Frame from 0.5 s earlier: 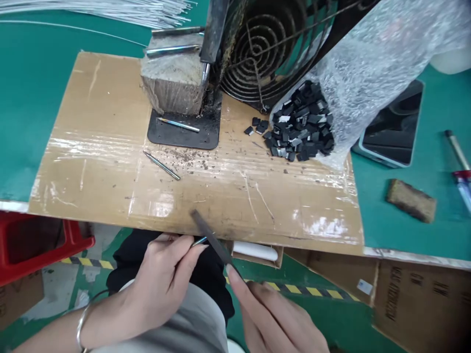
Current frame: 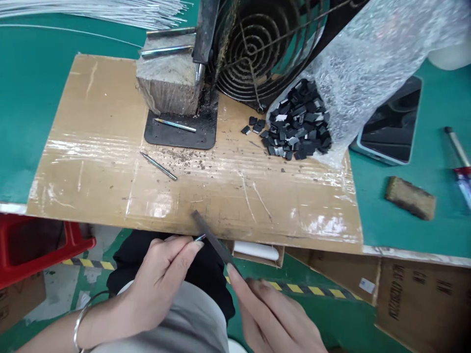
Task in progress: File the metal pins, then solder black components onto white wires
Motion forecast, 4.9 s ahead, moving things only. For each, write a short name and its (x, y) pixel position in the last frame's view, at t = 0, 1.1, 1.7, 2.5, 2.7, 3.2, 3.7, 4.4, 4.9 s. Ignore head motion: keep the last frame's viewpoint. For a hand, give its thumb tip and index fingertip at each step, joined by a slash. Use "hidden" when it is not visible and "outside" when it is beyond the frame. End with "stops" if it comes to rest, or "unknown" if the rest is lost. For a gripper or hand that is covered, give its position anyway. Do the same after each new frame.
flat metal file: (213, 239) (211, 229) (202, 215) (200, 214) (209, 239) (199, 214) (203, 225) (206, 208) (210, 233)
right hand: (248, 275)/(237, 261) (250, 269)/(233, 254) (243, 262)/(239, 252) (242, 269)/(223, 249) (247, 277)/(235, 261) (240, 263)/(235, 254) (242, 265)/(229, 250) (248, 256)/(239, 242) (250, 277)/(235, 257)

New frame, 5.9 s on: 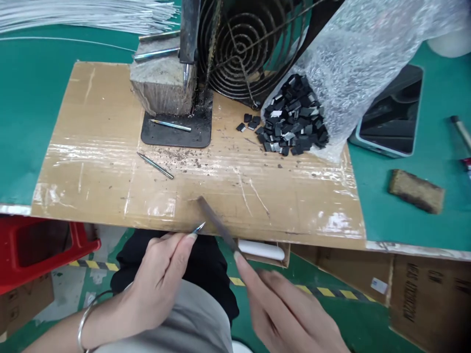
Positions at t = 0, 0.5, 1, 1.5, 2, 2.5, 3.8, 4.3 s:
flat metal file: (219, 227) (205, 233) (198, 215) (195, 206) (204, 234) (197, 216) (201, 219) (227, 216)
left hand: (187, 234)/(179, 271) (188, 237)/(181, 271) (188, 237)/(182, 271) (188, 238)/(182, 270) (187, 239)/(181, 269) (190, 236)/(179, 270) (189, 227)/(172, 280) (189, 227)/(168, 281)
right hand: (259, 270)/(244, 256) (243, 267)/(229, 246) (240, 260)/(222, 240) (234, 260)/(222, 243) (244, 269)/(224, 248) (240, 261)/(225, 245) (241, 261)/(227, 248) (259, 254)/(251, 246)

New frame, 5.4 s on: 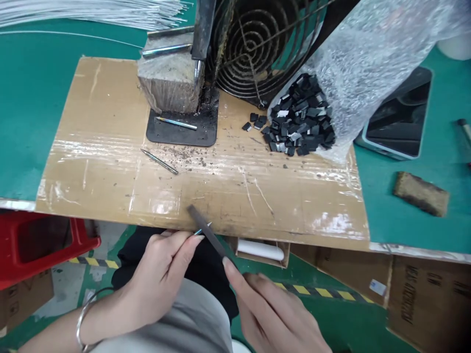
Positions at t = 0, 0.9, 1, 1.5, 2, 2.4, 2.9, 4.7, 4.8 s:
flat metal file: (209, 234) (199, 205) (202, 214) (209, 238) (199, 213) (199, 208) (211, 235) (215, 228) (211, 236)
right hand: (245, 266)/(228, 251) (243, 258)/(228, 239) (244, 260)/(229, 241) (250, 269)/(234, 250) (243, 261)/(226, 244) (242, 256)/(222, 237) (248, 264)/(221, 250) (253, 271)/(235, 248) (251, 276)/(225, 251)

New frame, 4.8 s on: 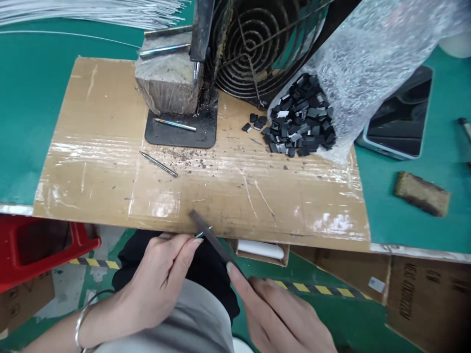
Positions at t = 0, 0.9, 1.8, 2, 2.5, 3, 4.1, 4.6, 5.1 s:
flat metal file: (211, 238) (201, 212) (210, 234) (202, 220) (201, 214) (203, 210) (219, 207) (200, 211) (210, 246)
left hand: (192, 238)/(182, 270) (193, 237)/(180, 271) (192, 239)/(181, 270) (192, 236)/(181, 270) (192, 236)/(180, 274) (193, 230)/(172, 281) (191, 230)/(175, 276) (189, 238)/(181, 267) (189, 238)/(181, 266)
right hand: (253, 278)/(226, 254) (243, 257)/(230, 242) (249, 263)/(236, 245) (246, 266)/(235, 255) (242, 256)/(231, 245) (250, 257)/(241, 248) (245, 248)/(241, 231) (234, 254)/(221, 235) (257, 293)/(235, 270)

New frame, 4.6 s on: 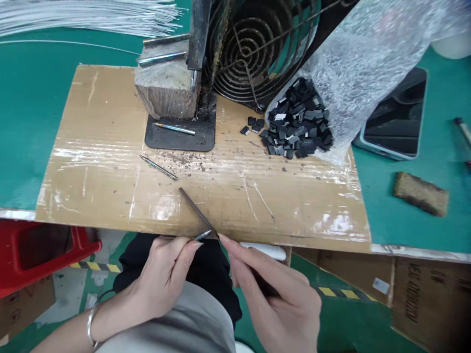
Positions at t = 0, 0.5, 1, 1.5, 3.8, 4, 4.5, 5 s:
flat metal file: (201, 215) (212, 249) (209, 235) (201, 220) outside outside outside outside
pointed metal pin: (202, 235) (199, 238) (200, 239) (200, 239) (150, 72) (152, 64) (157, 80) (157, 80)
left hand: (190, 241)/(182, 270) (191, 241)/(182, 269) (189, 242)/(186, 270) (189, 242)/(186, 272) (144, 72)/(137, 73) (129, 59)/(124, 70) (97, 140)/(96, 145) (103, 171)/(106, 169)
right hand: (236, 258)/(222, 239) (259, 296)/(237, 274) (257, 277)/(238, 258) (248, 274)/(220, 257) outside outside unknown

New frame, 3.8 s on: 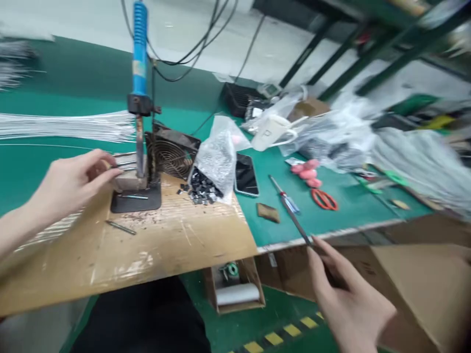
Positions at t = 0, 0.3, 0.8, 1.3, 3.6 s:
flat metal file: (298, 226) (356, 216) (308, 219) stops
pointed metal pin: (121, 227) (121, 227) (121, 227) (121, 227) (131, 225)
crumpled pink cloth: (307, 174) (307, 174) hidden hidden (225, 279)
left hand: (123, 172)/(117, 170) (115, 167)/(109, 168) (84, 213)/(79, 215) (79, 236)/(81, 235) (106, 226)/(110, 229)
right hand: (329, 248)/(340, 236) (360, 226)/(357, 222) unknown

